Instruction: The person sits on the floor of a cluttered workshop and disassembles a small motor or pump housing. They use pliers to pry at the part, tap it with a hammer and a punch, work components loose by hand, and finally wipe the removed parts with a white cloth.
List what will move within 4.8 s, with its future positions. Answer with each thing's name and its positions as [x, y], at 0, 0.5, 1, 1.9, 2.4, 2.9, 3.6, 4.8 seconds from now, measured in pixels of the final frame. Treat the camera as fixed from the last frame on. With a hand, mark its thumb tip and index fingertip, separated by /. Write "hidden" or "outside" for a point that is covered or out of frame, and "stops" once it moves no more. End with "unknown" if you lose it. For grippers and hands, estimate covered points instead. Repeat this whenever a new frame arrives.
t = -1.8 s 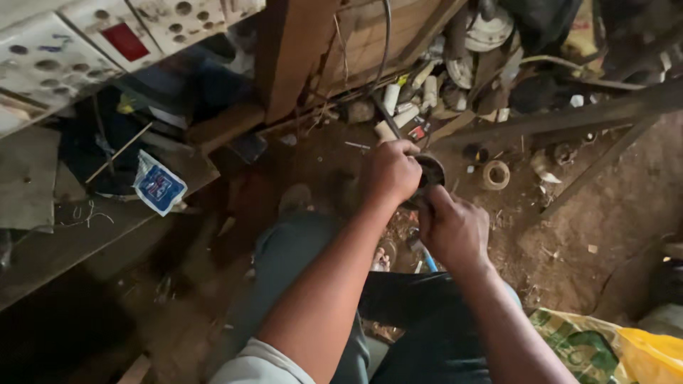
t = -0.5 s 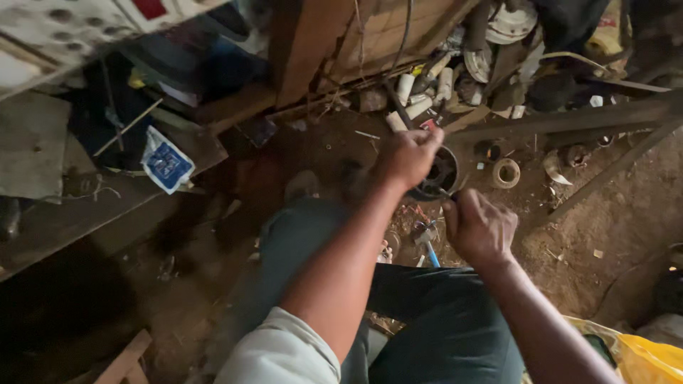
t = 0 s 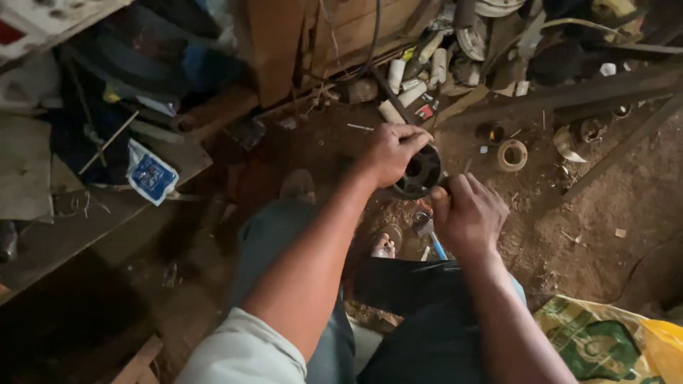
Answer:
dark cylindrical pump housing: [416, 172] [408, 178] [403, 178] [415, 174] [405, 177] [392, 179] [392, 174] [408, 182]
thin metal rod tool: [427, 191] [435, 204] [433, 199] [428, 198] [500, 173] [456, 178] [451, 173] [502, 178]
left hand: [429, 137]/[429, 136] [442, 143]/[434, 151] [435, 152]/[430, 150] [444, 145]/[437, 141] [439, 143]/[433, 148] [421, 118]/[422, 138] [389, 82]/[395, 101] [408, 208]/[435, 153]
right hand: [440, 186]/[450, 193] [516, 185]/[482, 174] [524, 174]/[476, 171] [429, 194]/[444, 204] [497, 178]/[482, 180] [450, 180]/[447, 176] [446, 175]/[446, 181] [490, 168]/[488, 185]

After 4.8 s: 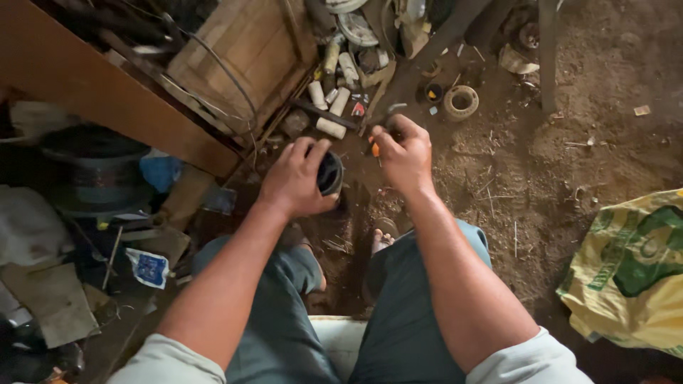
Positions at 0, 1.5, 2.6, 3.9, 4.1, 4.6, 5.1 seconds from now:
blue-handled hammer: [411, 207] [411, 207] [411, 207] [433, 190] [438, 148] [306, 160] [320, 145]
dark cylindrical pump housing: [327, 175] [321, 168] [304, 173] [304, 173] [311, 160] [320, 158] [320, 154]
thin metal rod tool: [391, 130] [336, 157] hidden [302, 181] [310, 169] hidden hidden
left hand: [333, 197]/[324, 141] [288, 154]/[286, 151] [309, 191]/[303, 175] [300, 170]/[299, 140] [306, 163]/[302, 137] [323, 162]/[312, 134] [322, 157]/[312, 133]
right hand: [375, 128]/[383, 142] [323, 175]/[322, 166] [421, 160]/[424, 153] [426, 200]/[434, 200] [430, 161]/[436, 162] [335, 179]/[338, 163] [341, 167]/[352, 156]

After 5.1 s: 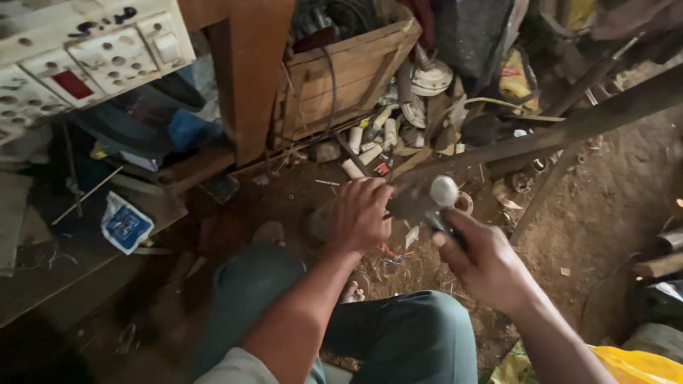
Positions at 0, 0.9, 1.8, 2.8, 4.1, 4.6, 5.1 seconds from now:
blue-handled hammer: [440, 217] [455, 242] [441, 239] [445, 231] [464, 211] [445, 186] [445, 178]
dark cylindrical pump housing: [384, 208] [376, 212] [363, 211] [368, 208] [366, 205] [361, 210] [358, 221]
left hand: [386, 212]/[390, 189] [386, 226]/[380, 191] [376, 219]/[372, 205] [380, 222]/[373, 203] [376, 213]/[363, 176] [366, 206]/[367, 179] [388, 198]/[380, 195]
right hand: [436, 239]/[441, 233] [451, 221]/[449, 229] [445, 222]/[432, 225] [443, 213]/[442, 220] [482, 197]/[468, 197] [459, 163]/[450, 172] [459, 150]/[446, 164]

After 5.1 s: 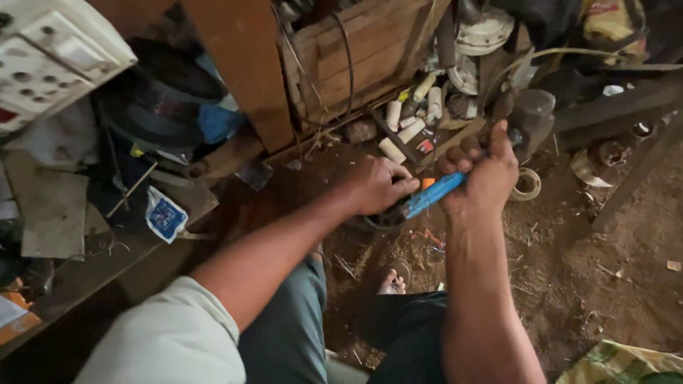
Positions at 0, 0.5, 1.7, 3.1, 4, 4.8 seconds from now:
blue-handled hammer: [486, 160] [483, 152] [469, 135] [458, 204] [445, 193] [443, 176]
dark cylindrical pump housing: [384, 210] [383, 218] [385, 213] [388, 190] [381, 181] [381, 177]
left hand: [417, 185]/[411, 180] [419, 193]/[412, 192] [415, 181]/[401, 187] [400, 207]/[397, 192] [401, 200]/[395, 186] [394, 195]/[387, 186]
right hand: [507, 122]/[489, 141] [499, 116]/[482, 141] [484, 98]/[469, 122] [437, 220]/[454, 197] [436, 213]/[453, 202] [431, 196]/[444, 180]

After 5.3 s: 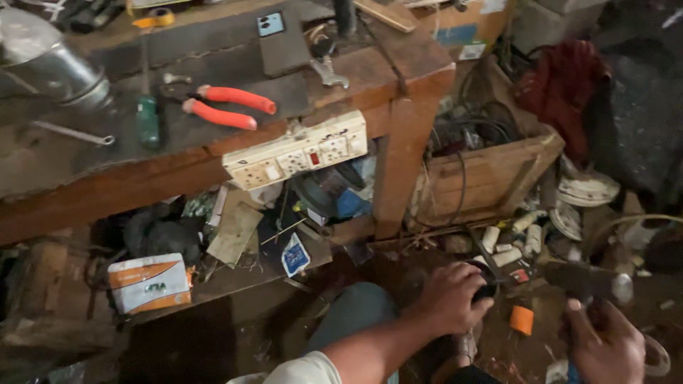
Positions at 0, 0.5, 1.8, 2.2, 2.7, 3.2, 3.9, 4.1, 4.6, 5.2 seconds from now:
blue-handled hammer: [585, 299] [590, 312] [609, 328] [586, 337] [622, 323] [584, 291] [563, 257] [554, 255] [539, 271] [524, 261]
dark cylindrical pump housing: [480, 282] [477, 283] [478, 288] [478, 288] [480, 295] [478, 296] [470, 312] [472, 314] [480, 321] [480, 322]
left hand: [489, 305]/[481, 284] [487, 304]/[481, 291] [532, 376]/[520, 354] [511, 356]/[496, 325] [491, 317]/[481, 262] [480, 317]/[479, 268] [497, 310]/[499, 301] [500, 314]/[502, 303] stops
right hand: [574, 304]/[578, 311] [575, 307]/[574, 316] [623, 320]/[612, 317] [603, 316]/[594, 323] [661, 309]/[640, 311] [608, 267]/[591, 278] [578, 227]/[562, 246] [576, 228]/[561, 249] [570, 224]/[559, 247] [542, 218]/[541, 236]

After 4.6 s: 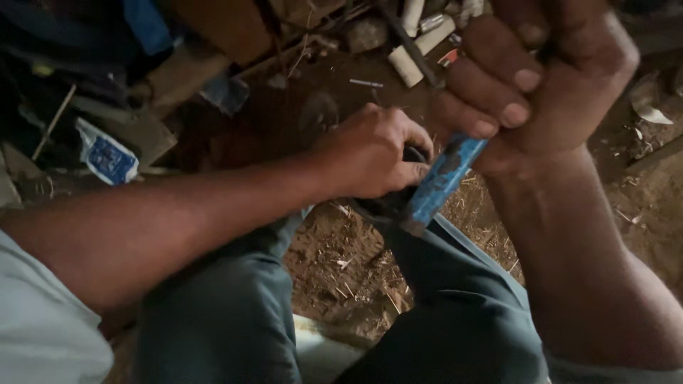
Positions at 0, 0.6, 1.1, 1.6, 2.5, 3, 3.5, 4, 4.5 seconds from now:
blue-handled hammer: [491, 107] [468, 103] [468, 59] outside [597, 192] [598, 196] [583, 201] [578, 190] hidden
dark cylindrical pump housing: [393, 192] [394, 192] [389, 183] [377, 155] [382, 166] [382, 176] stops
thin metal rod tool: hidden hidden hidden hidden hidden hidden [319, 133] [325, 130] [251, 114]
left hand: [426, 178]/[428, 158] [428, 172]/[427, 152] [423, 158]/[420, 132] [409, 118]/[398, 109] [404, 188]/[403, 147] [408, 198]/[387, 193] [291, 94]/[312, 107] [306, 95]/[326, 105] [261, 172]/[252, 133]
right hand: outside/[544, 53] outside/[515, 35] outside/[482, 18] outside [605, 151]/[587, 171] [605, 158]/[591, 176] [595, 164]/[584, 174] [594, 160]/[582, 166] outside

